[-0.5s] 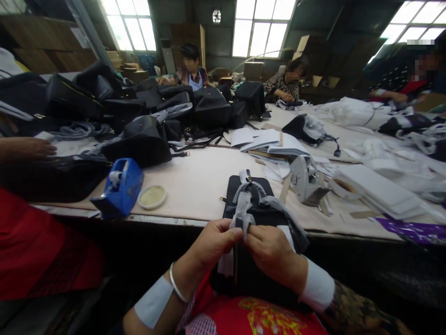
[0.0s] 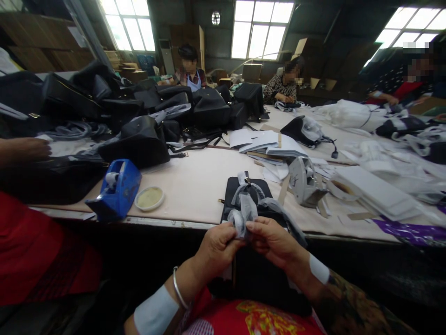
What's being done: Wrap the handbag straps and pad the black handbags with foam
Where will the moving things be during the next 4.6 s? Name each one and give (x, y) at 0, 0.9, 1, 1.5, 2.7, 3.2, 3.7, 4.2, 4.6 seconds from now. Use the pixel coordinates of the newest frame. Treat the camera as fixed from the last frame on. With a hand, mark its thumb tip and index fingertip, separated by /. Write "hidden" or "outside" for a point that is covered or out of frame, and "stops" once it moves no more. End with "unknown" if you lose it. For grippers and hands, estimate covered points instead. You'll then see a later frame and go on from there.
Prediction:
plastic-wrapped strap with foam end: (241, 221) (242, 219) (243, 220) (240, 227) (245, 220) (246, 235) (242, 245) (241, 240) (245, 244)
left hand: (247, 243)/(246, 246) (247, 233)/(246, 240) (246, 238)/(247, 243) (246, 244)/(245, 251) (241, 233)/(241, 232) (230, 251)/(224, 252) (235, 262)/(231, 261) (243, 243)/(243, 242) (252, 247)/(255, 257)
right hand: (248, 224)/(253, 233) (249, 214)/(253, 226) (250, 209)/(251, 210) (248, 206)/(249, 211) (243, 219)/(245, 227) (249, 226)/(252, 241) (246, 231)/(250, 244) (244, 231)/(247, 246) (242, 241)/(247, 255)

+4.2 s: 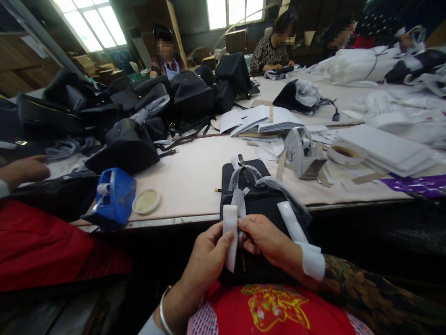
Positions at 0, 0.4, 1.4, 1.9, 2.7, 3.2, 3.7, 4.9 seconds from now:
brown and white paper strip: (281, 165) (281, 165) (281, 165) (285, 178) (297, 214) (293, 231) (275, 255) (222, 228)
left hand: (234, 231)/(237, 229) (243, 234)/(249, 242) (241, 233)/(243, 233) unknown
right hand: (233, 219)/(240, 232) (232, 230)/(240, 241) (248, 230)/(248, 236) (275, 165)/(278, 158) (280, 194)/(276, 189) (265, 199)/(265, 201) (262, 216)/(253, 208) (233, 235)/(231, 240)

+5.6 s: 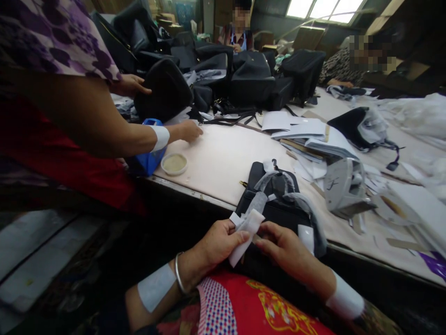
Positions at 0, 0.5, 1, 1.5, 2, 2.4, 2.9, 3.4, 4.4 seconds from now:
plastic-wrapped strap with foam end: (249, 228) (248, 231) (244, 235) (248, 230) (249, 232) (247, 231) (242, 235) (241, 236) (244, 245)
brown and white paper strip: (237, 220) (241, 224) (248, 226) (255, 229) (258, 227) (254, 225) hidden hidden hidden
left hand: (252, 235)/(251, 234) (252, 238)/(250, 241) (254, 244)/(250, 243) (252, 238)/(250, 242) (251, 241)/(248, 247) (249, 238)/(248, 248) (251, 243)/(249, 247) (247, 240)/(253, 242) (248, 242)/(249, 250)
right hand: (257, 245)/(252, 237) (254, 245)/(251, 248) (242, 229)/(239, 235) (261, 225)/(259, 219) (255, 225)/(257, 232) (256, 220)/(256, 220) (240, 232)/(240, 240) (240, 227)/(236, 226) (242, 233)/(245, 240)

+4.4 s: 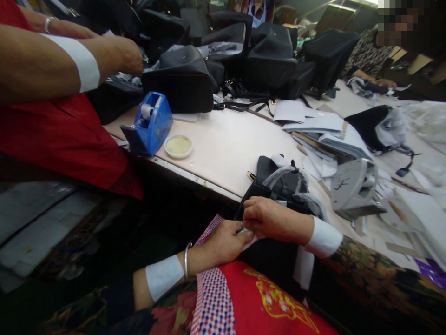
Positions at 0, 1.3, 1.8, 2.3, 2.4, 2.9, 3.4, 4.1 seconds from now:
plastic-wrapped strap with foam end: (247, 235) (263, 226) stops
right hand: (246, 224)/(249, 231) (356, 214)/(364, 199) (391, 186)/(383, 189) (378, 217)/(374, 227) (370, 218)/(367, 228) (260, 237)/(261, 254) (257, 234)/(260, 253) (260, 242)/(260, 249)

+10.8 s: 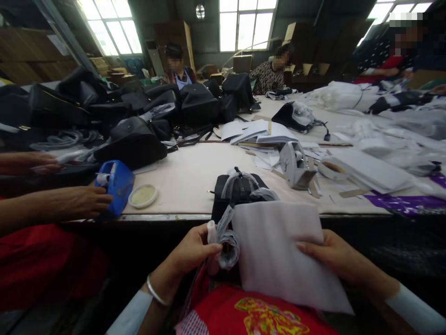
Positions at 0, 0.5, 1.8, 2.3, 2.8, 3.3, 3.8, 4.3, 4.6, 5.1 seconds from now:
plastic-wrapped strap with foam end: (222, 245) (224, 247) (220, 216) stops
brown and white paper strip: (213, 242) (220, 253) (213, 241) (213, 241) (213, 241) (213, 241) hidden hidden hidden hidden
white foam sheet: (284, 253) (261, 246) (258, 228) (254, 227) (253, 234) (254, 232) (254, 238) (255, 237) (257, 241) (253, 228)
left hand: (225, 248)/(225, 238) (216, 237)/(219, 233) (212, 221)/(215, 225) (210, 216)/(211, 224) (207, 254)/(208, 256) (207, 254)/(204, 258) (245, 252)/(248, 253) (269, 237)/(278, 235) (257, 227)/(266, 225) (269, 223)/(270, 219)
right hand: (295, 245)/(291, 247) (268, 237)/(268, 235) (260, 263)/(266, 278) (256, 261)/(262, 272) (253, 265)/(259, 280) (261, 263)/(266, 270) (289, 250)/(283, 240) (277, 247)/(274, 230) (283, 256)/(278, 242) (297, 291)/(282, 278)

